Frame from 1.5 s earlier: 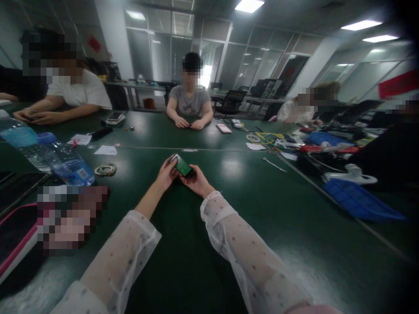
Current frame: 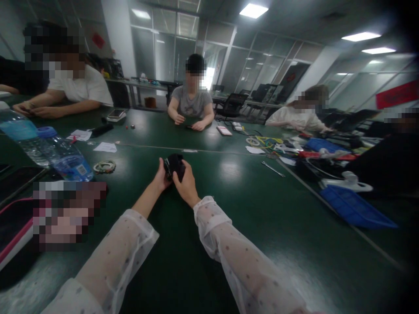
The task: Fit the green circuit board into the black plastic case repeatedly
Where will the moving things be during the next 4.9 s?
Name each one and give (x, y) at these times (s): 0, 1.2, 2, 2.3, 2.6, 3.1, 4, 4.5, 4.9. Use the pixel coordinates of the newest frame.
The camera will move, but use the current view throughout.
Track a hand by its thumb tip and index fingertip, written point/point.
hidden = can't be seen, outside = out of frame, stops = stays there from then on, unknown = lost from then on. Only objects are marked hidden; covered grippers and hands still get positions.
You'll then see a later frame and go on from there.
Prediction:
green circuit board: (168, 168) (167, 169) (169, 168) (170, 168) (172, 168) (176, 168) (174, 169) (185, 168) (184, 166)
black plastic case: (176, 167) (193, 164) (187, 166) (187, 166) (186, 165) (185, 166) (180, 167) (189, 171) (187, 171)
left hand: (161, 158)/(177, 162) (157, 159)/(173, 158) (159, 159)/(174, 160) (159, 159)/(174, 160) (162, 157)/(176, 160) (168, 156)/(181, 162) (169, 154)/(174, 160) (183, 162)/(176, 155) (180, 161)/(176, 155)
right hand: (176, 174)/(182, 160) (199, 164)/(194, 164) (193, 165)/(192, 166) (193, 165)/(191, 165) (192, 166)/(190, 165) (189, 166)/(188, 164) (185, 168)/(185, 163) (192, 165)/(187, 165) (191, 166)/(186, 166)

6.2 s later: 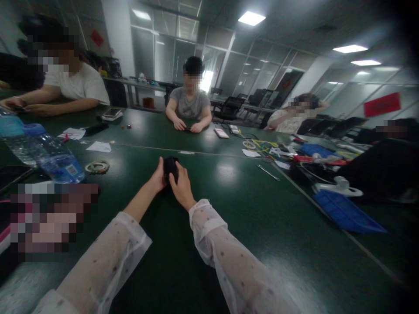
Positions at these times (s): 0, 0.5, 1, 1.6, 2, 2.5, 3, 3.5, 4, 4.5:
green circuit board: (169, 169) (164, 168) (166, 169) (167, 170) (169, 168) (171, 171) (171, 171) (182, 167) stops
black plastic case: (171, 169) (188, 166) (186, 166) (189, 166) (185, 167) (182, 168) (178, 168) (188, 169) (186, 175) (185, 174)
left hand: (162, 158)/(176, 163) (156, 160)/(171, 160) (157, 160)/(171, 161) (158, 160)/(171, 161) (159, 158)/(172, 160) (164, 160)/(175, 164) (168, 160)/(174, 163) (181, 162)/(179, 159) (179, 163)/(175, 157) (176, 163)/(175, 161)
right hand: (172, 175)/(176, 161) (190, 168)/(192, 164) (194, 165)/(192, 165) (195, 165)/(192, 166) (192, 166)/(190, 165) (186, 168)/(187, 164) (182, 169)/(183, 165) (192, 166)/(189, 166) (188, 168)/(183, 168) (188, 168)/(184, 168)

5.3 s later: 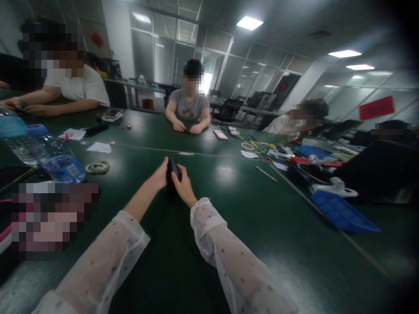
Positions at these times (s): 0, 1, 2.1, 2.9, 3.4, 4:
black plastic case: (174, 169) (168, 171) (184, 167) (185, 167) (181, 168) (179, 169)
left hand: (168, 158)/(179, 164) (159, 160)/(175, 164) (157, 161)/(171, 162) stops
right hand: (174, 174)/(176, 165) (165, 180)/(172, 163) (185, 169)/(188, 164) (191, 167)/(186, 167) (188, 167)/(187, 167) (182, 169)/(183, 165)

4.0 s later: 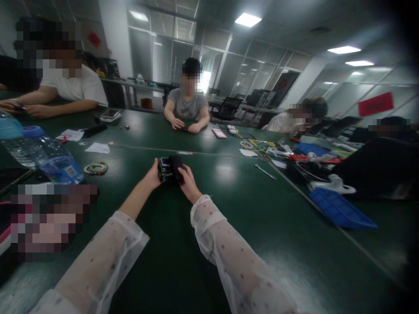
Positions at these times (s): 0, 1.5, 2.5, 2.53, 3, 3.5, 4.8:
green circuit board: (165, 169) (180, 167) (178, 170) (178, 169) (176, 170) (175, 170) (165, 170)
left hand: (157, 159)/(169, 164) (176, 165)/(171, 158) (175, 162)/(172, 159) (175, 162)/(172, 159) (174, 161)/(170, 159) (174, 161)/(172, 162) (158, 160)/(170, 166)

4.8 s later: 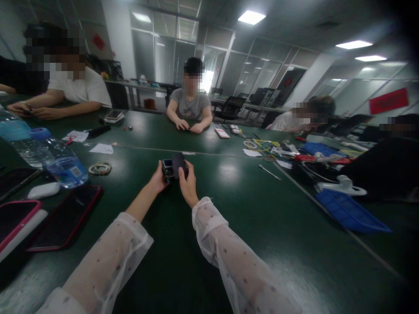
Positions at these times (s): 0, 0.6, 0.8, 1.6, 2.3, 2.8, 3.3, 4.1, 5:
green circuit board: (168, 171) (166, 172) (166, 171) (167, 171) (168, 170) (167, 171) (177, 166) stops
black plastic case: (179, 165) (184, 167) (184, 167) (182, 168) (179, 168) (175, 169) (183, 168) (183, 174) (182, 173)
left hand: (161, 160)/(172, 166) (160, 161)/(174, 163) (160, 161)/(173, 163) (159, 161)/(173, 163) (164, 157)/(172, 163) (166, 158)/(168, 163) (172, 157)/(176, 161) (177, 165)/(172, 155) (173, 162)/(173, 162)
right hand: (181, 170)/(185, 161) (191, 167)/(187, 167) (192, 167)/(186, 167) (188, 168)/(188, 168) (182, 170)/(183, 164) (179, 171)/(180, 164) (188, 168)/(185, 167) stops

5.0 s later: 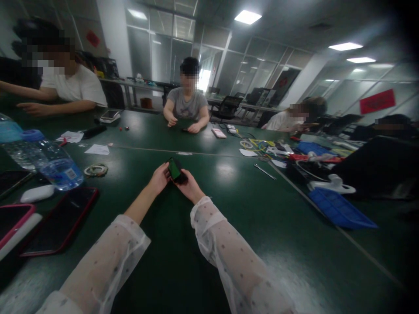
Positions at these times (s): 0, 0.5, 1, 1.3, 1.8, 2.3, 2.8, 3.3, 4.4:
green circuit board: (174, 169) hidden hidden hidden (168, 172) stops
black plastic case: (179, 174) (175, 169) (168, 172) (169, 172) (182, 166) (184, 167) (183, 167) (187, 168) (177, 168)
left hand: (170, 163)/(171, 163) (169, 161)/(176, 164) (162, 162)/(177, 167) (161, 162)/(176, 167) (161, 164)/(172, 166) (160, 163)/(172, 165) (160, 162)/(173, 164) (160, 162)/(172, 164) (158, 159)/(169, 166)

